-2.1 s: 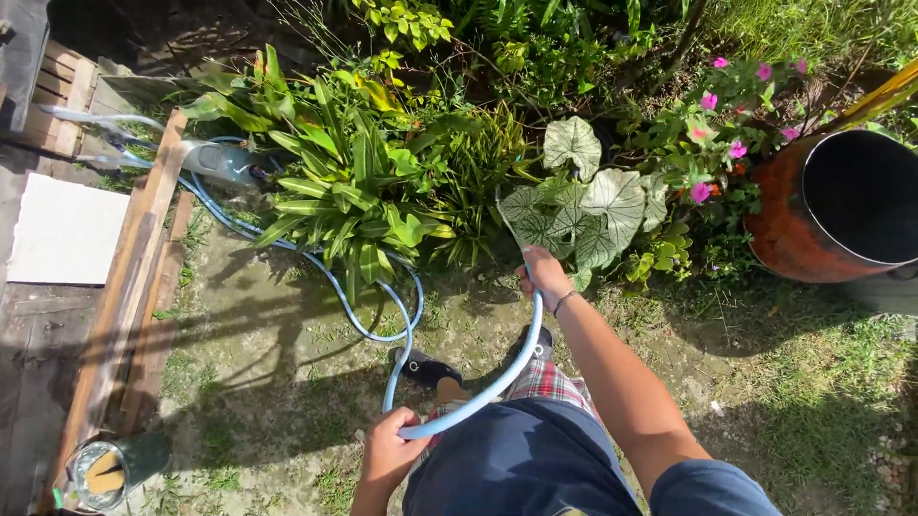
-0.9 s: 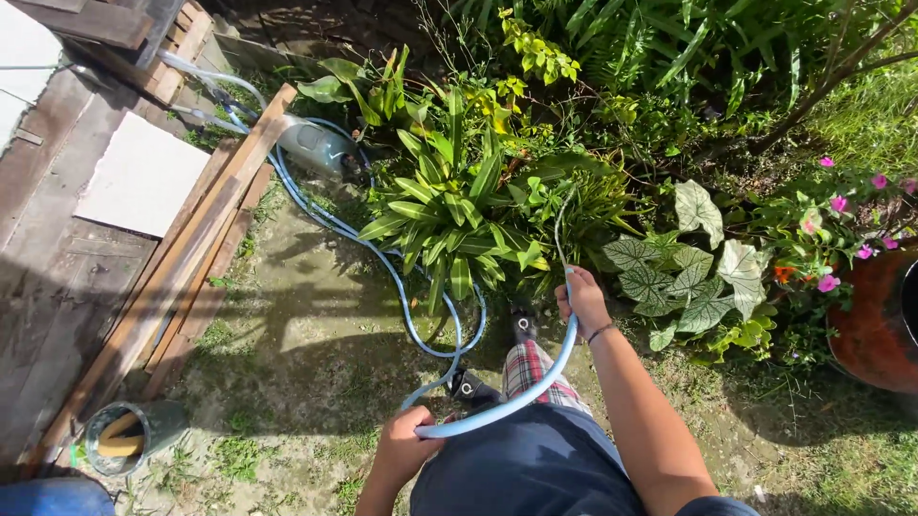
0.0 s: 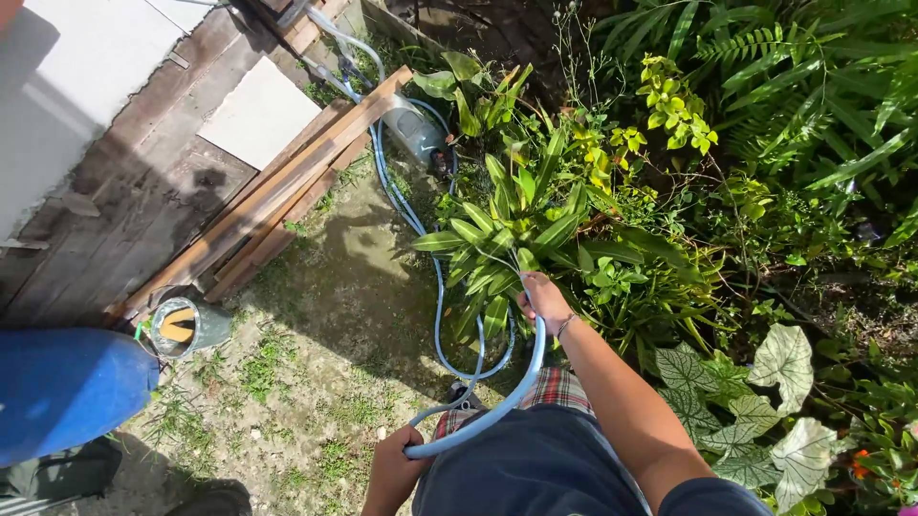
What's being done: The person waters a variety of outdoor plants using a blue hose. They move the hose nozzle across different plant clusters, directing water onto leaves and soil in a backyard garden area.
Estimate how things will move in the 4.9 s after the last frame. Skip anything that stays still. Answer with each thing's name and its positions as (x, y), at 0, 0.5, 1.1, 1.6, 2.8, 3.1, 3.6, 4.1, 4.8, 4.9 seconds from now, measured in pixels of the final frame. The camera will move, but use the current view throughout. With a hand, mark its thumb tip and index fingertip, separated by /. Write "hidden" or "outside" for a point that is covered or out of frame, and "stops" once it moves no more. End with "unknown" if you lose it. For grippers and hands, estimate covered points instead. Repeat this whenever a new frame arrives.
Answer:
light blue garden hose: (512, 400) (496, 376) (499, 378) (496, 380) (506, 377) (505, 376) (513, 383) (547, 371) (553, 376) (555, 377)
left hand: (429, 458)/(418, 456) (447, 452)/(430, 461) (447, 451)/(432, 460) (448, 454)/(432, 464) (454, 451)/(439, 459) (455, 450)/(438, 460) (455, 448)/(440, 455) (482, 427)/(471, 426) (475, 434)/(461, 436) (475, 435)/(461, 437)
right hand: (526, 279)/(516, 277) (503, 227)/(497, 232) (498, 226)/(492, 227) (484, 228)/(478, 230) (522, 223)/(513, 224) (518, 221)/(511, 224) (539, 256)/(534, 258) (599, 228)/(594, 230) (609, 217)/(601, 221) (612, 215)/(604, 207)

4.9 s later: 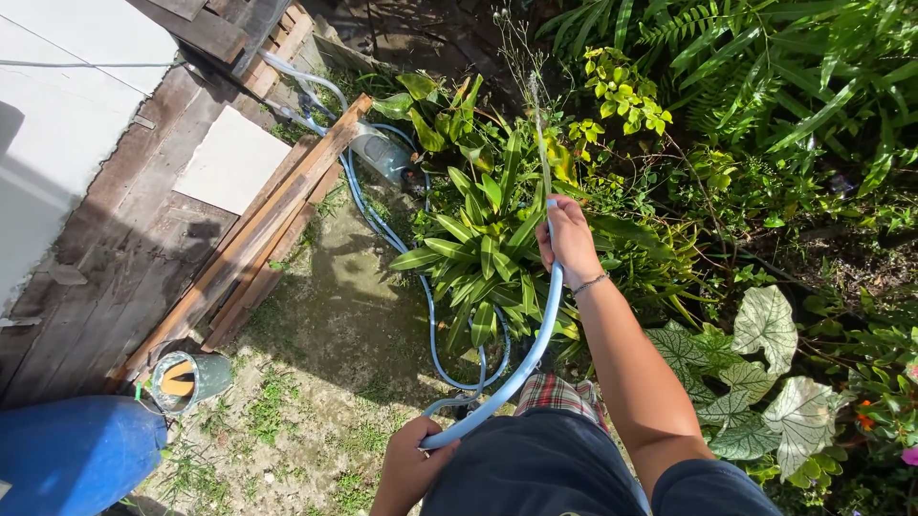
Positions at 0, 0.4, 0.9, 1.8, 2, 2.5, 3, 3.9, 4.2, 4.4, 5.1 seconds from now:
light blue garden hose: (522, 373) (518, 377) (513, 370) (515, 372) (516, 372) (516, 372) (514, 406) (496, 419) (489, 415) (490, 411) (541, 404)
left hand: (455, 442)/(442, 447) (452, 450)/(443, 450) (451, 448)/(440, 452) (453, 450)/(442, 455) (453, 449)/(443, 455) (453, 449)/(443, 453) (448, 460)/(441, 456) (435, 473)/(421, 480) (430, 476)/(420, 479) (430, 476)/(420, 478) (465, 449)/(460, 440)
right hand: (552, 207)/(544, 201) (546, 216)/(540, 217) (532, 202)/(526, 199) (538, 204)/(530, 201) (539, 204)/(532, 200) (539, 204)/(531, 203) (506, 309)/(504, 318) (476, 290)/(468, 291) (476, 290)/(468, 290) (486, 291)/(480, 291) (586, 303)/(578, 306)

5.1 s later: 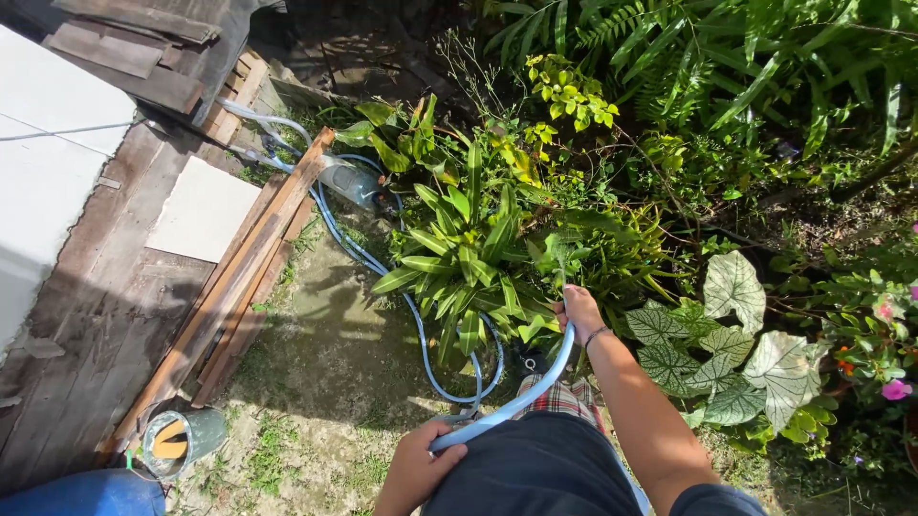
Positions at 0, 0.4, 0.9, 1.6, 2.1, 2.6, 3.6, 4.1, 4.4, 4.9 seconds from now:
light blue garden hose: (532, 393) (543, 440) outside outside outside (833, 502) (829, 508) (826, 511) outside outside
left hand: (463, 447)/(457, 440) (460, 469)/(452, 465) outside outside outside (709, 495)/(692, 487) (701, 501)/(681, 495) (698, 504)/(678, 497) (702, 511)/(682, 501) (701, 513)/(681, 503)
right hand: (563, 290)/(556, 295) (592, 335)/(584, 341) (690, 453)/(681, 453) (828, 420)/(803, 422) outside outside outside outside outside outside

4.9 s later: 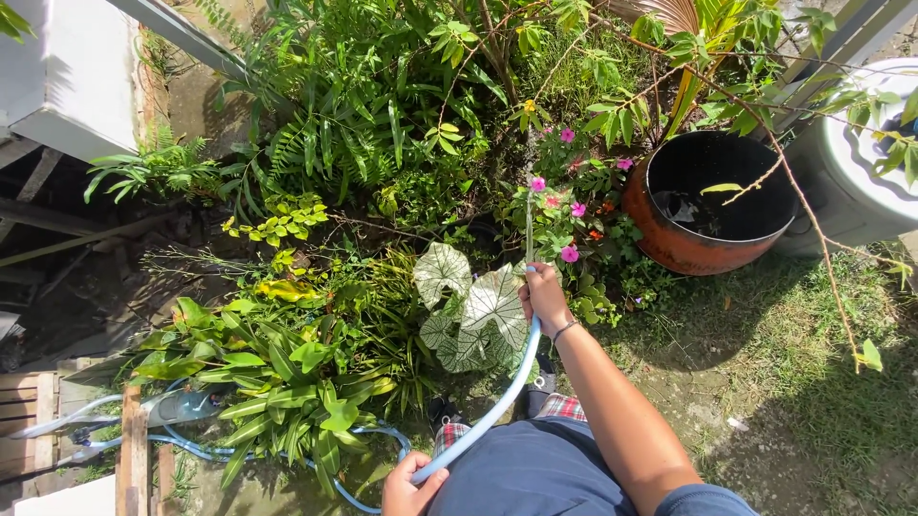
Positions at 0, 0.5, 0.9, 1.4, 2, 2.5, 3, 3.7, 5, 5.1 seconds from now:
light blue garden hose: (505, 401) (508, 403) (505, 400) (500, 394) (497, 391) (500, 400) (477, 409) (388, 421) (409, 411) (418, 415)
left hand: (446, 469)/(433, 474) (447, 472)/(436, 477) (447, 473)/(434, 479) (445, 474)/(433, 479) (445, 473)/(432, 478) (445, 476)/(434, 481) (443, 484)/(426, 494) (372, 486)/(357, 493) (376, 468)/(364, 472) (377, 467)/(368, 468)
right hand: (531, 270)/(526, 268) (530, 264)/(522, 258) (515, 253)/(509, 249) (504, 234)/(494, 231) (491, 229)/(481, 221) (505, 256)/(498, 256) (431, 271)/(429, 278) (320, 301)/(323, 309) (351, 291)/(350, 302) (371, 282)/(371, 291)

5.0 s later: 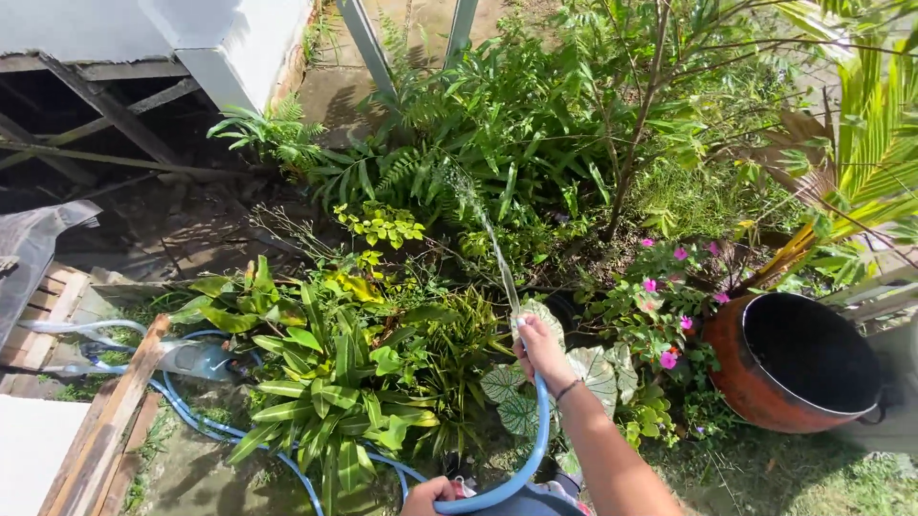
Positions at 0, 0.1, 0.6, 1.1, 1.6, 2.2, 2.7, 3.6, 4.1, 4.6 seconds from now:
light blue garden hose: (534, 459) (540, 466) (606, 463) (655, 455) (652, 457) (656, 459) (672, 465) (672, 477) (669, 478) (661, 472)
left hand: (461, 505)/(451, 505) (458, 505)/(453, 502) (513, 482)/(502, 480) (572, 479)/(556, 474) (576, 479)/(559, 476) (568, 482)/(552, 479) (566, 488)/(548, 481) (561, 490)/(539, 490) (566, 488)/(540, 492) (545, 488)/(534, 486)
right hand: (521, 322)/(516, 331) (542, 321)/(538, 328) (664, 343)/(653, 342) (766, 364)/(755, 356) (754, 376)/(744, 371) (758, 375)/(746, 367) (795, 357)/(787, 350) (792, 357)/(783, 346) (782, 344)/(767, 334) (785, 359)/(772, 349)

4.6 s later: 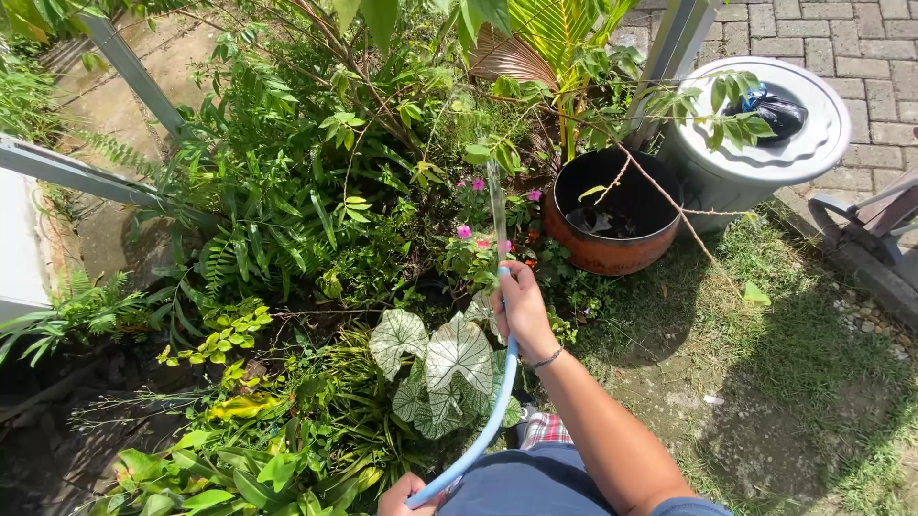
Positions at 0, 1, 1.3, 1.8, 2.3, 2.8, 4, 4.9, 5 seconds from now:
light blue garden hose: (491, 427) (495, 415) (488, 416) (474, 411) (469, 411) (472, 407) (395, 460) (397, 465) (395, 469)
left hand: (437, 496)/(421, 505) (453, 479)/(428, 494) (452, 485)/(429, 500) (446, 482)/(428, 499) (440, 484)/(426, 500) (437, 475)/(428, 490) outside outside outside
right hand: (505, 274)/(497, 269) (527, 277)/(519, 275) (495, 289)/(493, 294) (472, 269)/(466, 269) (473, 282)/(467, 275) (494, 275)/(489, 271) (415, 330)/(416, 322) (405, 333)/(403, 327) (402, 339)/(398, 331)

